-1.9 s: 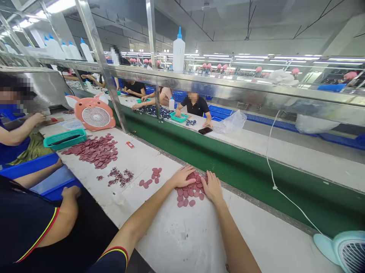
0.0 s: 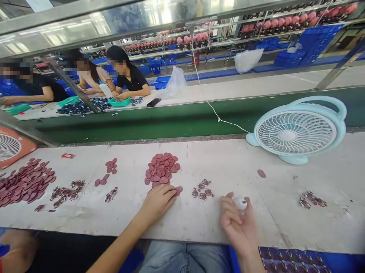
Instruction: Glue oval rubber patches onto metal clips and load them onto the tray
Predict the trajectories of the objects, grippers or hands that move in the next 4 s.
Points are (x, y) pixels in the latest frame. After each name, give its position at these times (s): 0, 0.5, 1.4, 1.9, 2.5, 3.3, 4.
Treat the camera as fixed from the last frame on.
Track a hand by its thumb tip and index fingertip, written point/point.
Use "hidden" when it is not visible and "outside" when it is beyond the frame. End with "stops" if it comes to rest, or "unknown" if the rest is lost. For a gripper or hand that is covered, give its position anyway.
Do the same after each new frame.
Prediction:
clear glue bottle: (241, 202) (238, 230) (208, 236) (205, 256) (204, 260) (220, 269) (245, 205)
oval rubber patch: hidden (172, 215) (180, 234) (181, 242) (181, 244) (182, 244) (173, 232)
left hand: (175, 197)/(179, 193) (167, 208)/(175, 204) (179, 238)/(184, 225) (177, 245)/(187, 232) (177, 247)/(186, 234) (178, 247)/(187, 234) (170, 234)/(173, 225)
right hand: (242, 200)/(233, 195) (246, 230)/(228, 218) (211, 235)/(206, 227) (193, 252)/(196, 233) (195, 249)/(202, 242) (202, 258)/(205, 236) (240, 207)/(225, 200)

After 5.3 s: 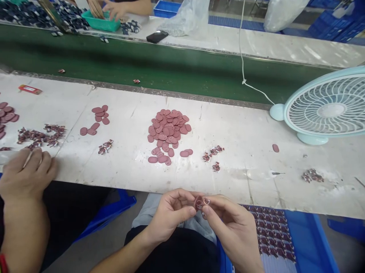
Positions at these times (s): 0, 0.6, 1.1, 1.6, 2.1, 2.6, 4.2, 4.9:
clear glue bottle: (258, 174) (258, 174) (258, 174) (258, 174) (258, 174) (258, 174) hidden (252, 217)
oval rubber patch: (199, 203) (201, 205) (203, 204) (218, 207) (327, 272) (258, 262) hidden hidden
oval rubber patch: (184, 154) (184, 154) (184, 154) (184, 154) (186, 151) (186, 171) (212, 204) (208, 198)
small metal clip: (205, 206) (206, 207) (207, 204) (222, 204) outside (258, 265) hidden hidden
left hand: (197, 210)/(194, 202) (199, 211)/(198, 213) (201, 207)/(200, 210) (200, 201)/(205, 198) (193, 157)/(192, 152) (198, 176)/(194, 168) (212, 207)/(213, 196) (207, 203)/(209, 192)
right hand: (204, 209)/(201, 201) (205, 211)/(201, 201) (207, 210)/(204, 203) (222, 206)/(221, 200) outside (258, 265)/(260, 263) unknown

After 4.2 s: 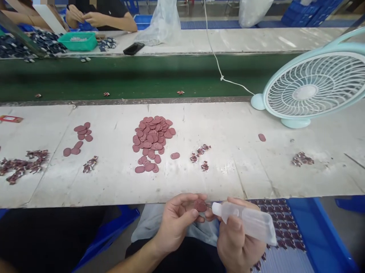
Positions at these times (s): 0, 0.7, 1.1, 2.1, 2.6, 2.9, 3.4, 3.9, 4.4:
clear glue bottle: hidden (238, 214) (242, 216) (260, 169) stops
oval rubber patch: (200, 206) (195, 200) (195, 201) (169, 180) (162, 177) (156, 174) (183, 195) (190, 199) (192, 202)
small metal clip: (181, 93) (181, 93) (181, 93) (181, 93) (170, 113) (158, 136) (180, 196) (192, 203) (195, 206)
left hand: (198, 210)/(198, 198) (193, 206)/(194, 194) (194, 206)/(194, 194) (164, 180)/(169, 175) unknown

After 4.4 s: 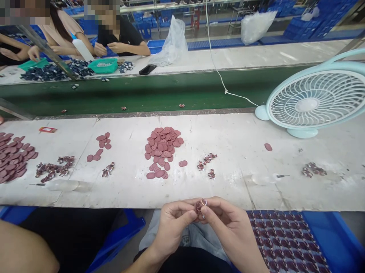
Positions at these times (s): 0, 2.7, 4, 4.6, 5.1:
oval rubber patch: (183, 163) (167, 183) hidden hidden hidden
left hand: (197, 211)/(198, 214) (177, 182)/(170, 179) unknown
right hand: (202, 210)/(197, 203) outside/(306, 272) (167, 109)/(169, 106) (113, 111)/(114, 107) (124, 112)/(126, 107)

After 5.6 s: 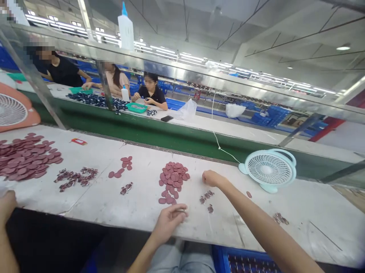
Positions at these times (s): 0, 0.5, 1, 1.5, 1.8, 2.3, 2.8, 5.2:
clear glue bottle: (248, 218) (248, 218) (248, 218) (248, 218) (247, 217) (299, 270) outside hidden
blue plastic tray: (254, 262) (254, 262) (254, 262) (254, 262) (254, 262) (254, 262) (254, 262) outside
left hand: (185, 214)/(187, 208) (186, 214)/(184, 206) (185, 212)/(182, 204) (185, 215)/(184, 208) (186, 214)/(185, 207) outside/(240, 272) outside unknown
right hand: (199, 182)/(200, 178) (213, 271)/(209, 268) unknown

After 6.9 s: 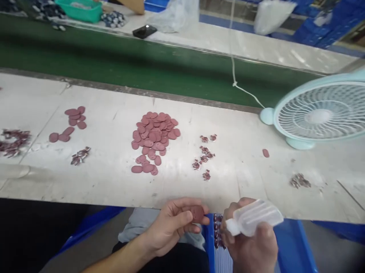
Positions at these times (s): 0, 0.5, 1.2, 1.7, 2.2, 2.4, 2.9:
clear glue bottle: (255, 218) (243, 216) (227, 215) (224, 214) (241, 175) stops
oval rubber patch: (196, 213) (187, 205) (186, 205) (185, 204) (182, 202) (179, 199) (178, 197)
left hand: (195, 214)/(201, 204) (183, 207)/(191, 196) (184, 207)/(190, 195) (183, 205)/(190, 196) (180, 202)/(185, 194) (177, 200)/(180, 194) (175, 200)/(179, 192)

